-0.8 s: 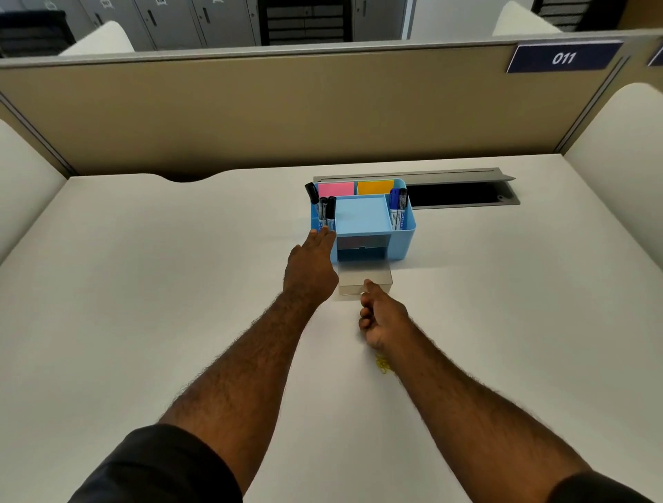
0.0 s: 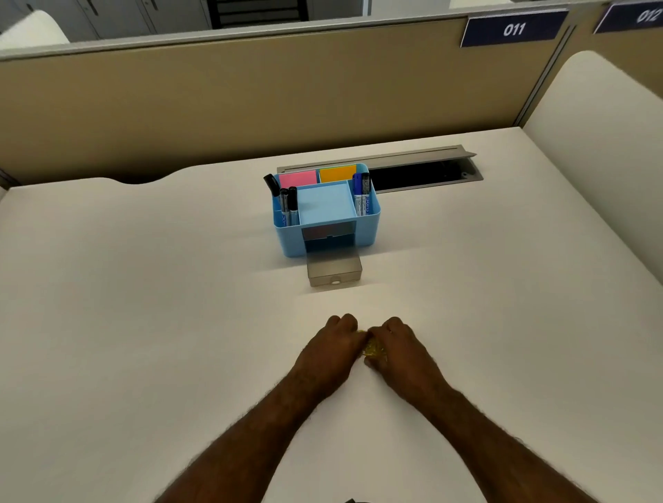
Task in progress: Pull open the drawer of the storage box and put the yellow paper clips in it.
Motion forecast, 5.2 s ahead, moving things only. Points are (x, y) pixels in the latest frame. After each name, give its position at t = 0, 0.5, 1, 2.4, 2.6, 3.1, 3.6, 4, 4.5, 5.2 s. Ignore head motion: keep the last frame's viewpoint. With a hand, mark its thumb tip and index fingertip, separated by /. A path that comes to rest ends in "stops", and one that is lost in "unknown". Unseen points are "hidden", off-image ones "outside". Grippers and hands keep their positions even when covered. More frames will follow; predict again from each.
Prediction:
bunch of yellow paper clips: hidden (341, 355) (321, 267) hidden hidden hidden hidden hidden hidden hidden
bunch of yellow paper clips: hidden (375, 354) (340, 261) hidden hidden hidden hidden hidden hidden hidden
few yellow paper clips: hidden hidden hidden hidden hidden (359, 371) (362, 312) (336, 255) hidden hidden
yellow paper clip: hidden hidden hidden hidden hidden hidden (328, 359) (322, 255) hidden hidden
yellow paper clip: hidden hidden hidden hidden hidden hidden hidden (320, 370) (320, 370) (330, 384)
left hand: (356, 345)/(366, 334) (334, 354)/(338, 348) (321, 274)/(319, 269) (344, 373)/(348, 356) (338, 371)/(339, 374) (323, 377)/(324, 369) (327, 363)/(322, 359) (318, 255)/(316, 257) (324, 277)/(323, 276) (350, 394)/(346, 379)
right hand: (366, 354)/(369, 333) (375, 351)/(374, 348) (341, 262)/(341, 260) (354, 387)/(349, 357) (360, 378)/(357, 374) (369, 371)/(366, 368) (360, 316)/(364, 314) (336, 253)/(341, 254) (347, 276)/(345, 273) (366, 387)/(364, 379)

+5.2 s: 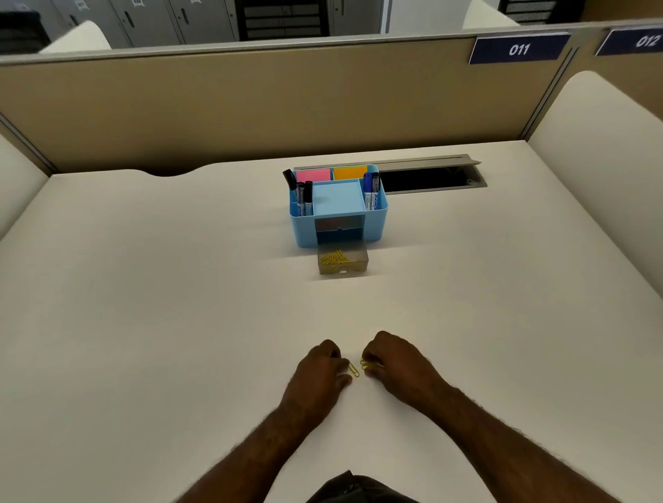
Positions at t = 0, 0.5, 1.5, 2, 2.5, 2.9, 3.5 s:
pair of yellow paper clips: (367, 364) (366, 369) (372, 366) (357, 303) (344, 248) hidden hidden
left hand: (352, 371)/(349, 358) (337, 363)/(342, 358) (347, 367)/(348, 363) (335, 340)/(328, 343) (337, 251)/(333, 250) (316, 234)/(317, 229) (302, 248)/(302, 207)
right hand: (366, 365)/(365, 358) (370, 366)/(370, 355) (376, 363)/(378, 359) (377, 394)/(373, 373) (341, 243)/(345, 244) (361, 240)/(357, 241) (344, 263)/(343, 258)

